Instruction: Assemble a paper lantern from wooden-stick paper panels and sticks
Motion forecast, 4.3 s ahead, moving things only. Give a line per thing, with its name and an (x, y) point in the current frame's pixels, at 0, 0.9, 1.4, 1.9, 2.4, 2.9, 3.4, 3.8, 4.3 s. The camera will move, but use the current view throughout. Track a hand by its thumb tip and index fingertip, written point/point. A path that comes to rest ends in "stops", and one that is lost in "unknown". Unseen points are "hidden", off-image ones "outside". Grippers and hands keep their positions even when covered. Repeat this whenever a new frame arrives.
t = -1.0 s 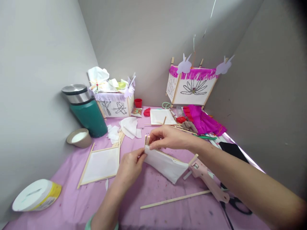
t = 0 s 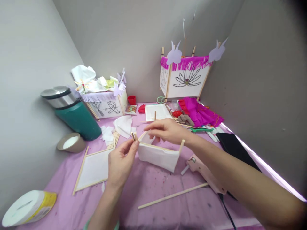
two joined paper panels in an L shape: (153, 151) (156, 151) (154, 151) (151, 145) (143, 141) (142, 139) (144, 135) stops
single stick-framed paper panel: (94, 168) (94, 168) (94, 168) (94, 168) (94, 168) (94, 168) (94, 168) (98, 166) (88, 180)
left hand: (138, 142)/(139, 138) (143, 143)/(142, 141) (141, 155)/(138, 143) (136, 146)/(139, 145) (133, 137)/(138, 138) (131, 167)/(132, 172) (120, 166)/(120, 157) (79, 173)/(80, 174) (60, 186)/(59, 177)
right hand: (151, 134)/(144, 133) (174, 166)/(174, 174) (181, 145)/(174, 142) (163, 132)/(162, 135) (166, 142)/(167, 144) (165, 141)/(166, 145) (172, 148)/(170, 144) (171, 174)/(168, 177) (150, 192)/(149, 203)

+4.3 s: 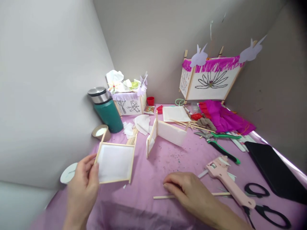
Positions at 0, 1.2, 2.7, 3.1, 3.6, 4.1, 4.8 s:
single stick-framed paper panel: (115, 162) (160, 220) (194, 172) (192, 176) (189, 178) (187, 180) (189, 177)
pink hot glue gun: (226, 179) (226, 179) (268, 197) (241, 191) (237, 186) (230, 174) (233, 170)
left hand: (98, 162)/(96, 155) (125, 202)/(114, 175) (180, 171)/(181, 169) (187, 176)/(184, 171) (187, 179)/(183, 166) (186, 178)/(184, 165) (187, 178)/(184, 163)
right hand: (167, 184)/(165, 193) outside (262, 208)/(247, 225) (243, 195)/(232, 227) (236, 191)/(233, 224) (230, 192)/outside (234, 194)/outside

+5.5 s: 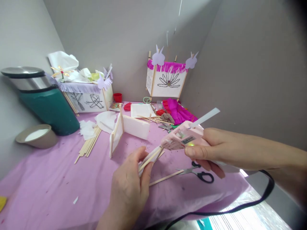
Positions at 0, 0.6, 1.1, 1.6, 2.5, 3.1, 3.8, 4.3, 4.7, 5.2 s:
single stick-framed paper panel: (151, 159) (151, 158) (149, 159) (150, 159) (145, 165) (155, 155) (154, 157) (148, 150) (145, 149) (139, 147)
pink hot glue gun: (186, 139) (200, 134) (184, 135) (181, 137) (171, 143) (205, 133) (195, 142) (191, 138) (183, 137) (176, 133)
left hand: (148, 165)/(145, 150) (148, 162)/(144, 148) (148, 161)/(144, 145) (149, 161)/(145, 146) (148, 163)/(143, 143) (149, 160)/(148, 150) (131, 157)/(135, 158) (124, 159)/(127, 154) (111, 151)/(110, 146) (114, 148)/(115, 148)
right hand: (183, 154)/(212, 177) (197, 144)/(205, 165) (181, 139)/(182, 159) (179, 145)/(186, 163) (172, 152)/(177, 168) (199, 136)/(190, 156) (178, 147)/(179, 145) (172, 144)/(172, 142) (166, 144)/(165, 142) (160, 140)/(160, 139)

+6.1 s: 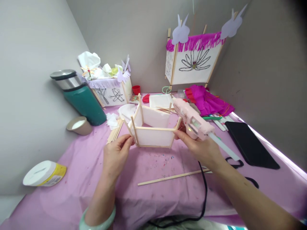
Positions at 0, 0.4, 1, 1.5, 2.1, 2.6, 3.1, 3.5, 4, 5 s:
single stick-framed paper panel: (154, 137) (153, 137) (154, 136) (155, 135) (153, 136) (153, 135) (153, 129) stops
pink hot glue gun: (192, 122) (190, 121) (191, 120) (193, 119) (189, 119) (190, 117) (197, 147) (159, 144) (156, 139) (157, 140)
left hand: (133, 138)/(134, 137) (133, 139)/(136, 136) (133, 139)/(135, 134) (133, 138)/(137, 135) (133, 138)/(137, 136) (130, 128)/(132, 122) (128, 128)/(131, 125) (127, 128)/(129, 125) (127, 128)/(126, 129) (128, 129)/(128, 128)
right hand: (175, 130)/(176, 127) (174, 130)/(176, 126) (176, 129)/(176, 126) (176, 128)/(177, 124) (174, 129)/(175, 123) (174, 125)/(175, 123) (179, 152)/(172, 151) (153, 143)/(145, 161) (148, 137)/(142, 157) (148, 139)/(146, 156)

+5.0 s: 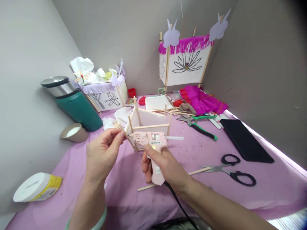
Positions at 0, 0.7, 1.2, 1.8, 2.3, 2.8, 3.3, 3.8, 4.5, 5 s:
single stick-framed paper panel: (150, 130) (150, 130) (150, 130) (150, 130) (150, 130) (150, 130) (153, 135) stops
pink hot glue gun: (154, 144) (154, 147) (153, 149) (152, 150) (150, 152) (131, 181) stops
right hand: (145, 143)/(144, 160) (145, 147)/(145, 163) (144, 149)/(146, 166) (142, 151)/(147, 169) (140, 155)/(146, 173) (131, 192)/(139, 179) (165, 140)/(168, 137) (170, 138)/(173, 147) (168, 139)/(172, 147) (168, 140)/(173, 148)

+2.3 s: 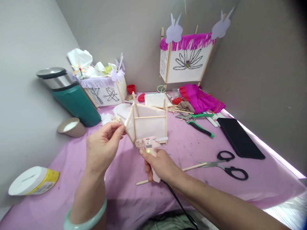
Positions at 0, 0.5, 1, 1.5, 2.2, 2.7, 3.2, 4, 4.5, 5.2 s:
pink hot glue gun: (149, 147) (130, 175) stops
right hand: (140, 150)/(146, 168) (130, 185)/(138, 173) (165, 136)/(167, 133) (169, 134)/(172, 143) (167, 134)/(171, 143) (167, 136)/(172, 144) (167, 136)/(172, 144) (166, 138)/(168, 143) (167, 138)/(167, 144) (167, 137)/(164, 142)

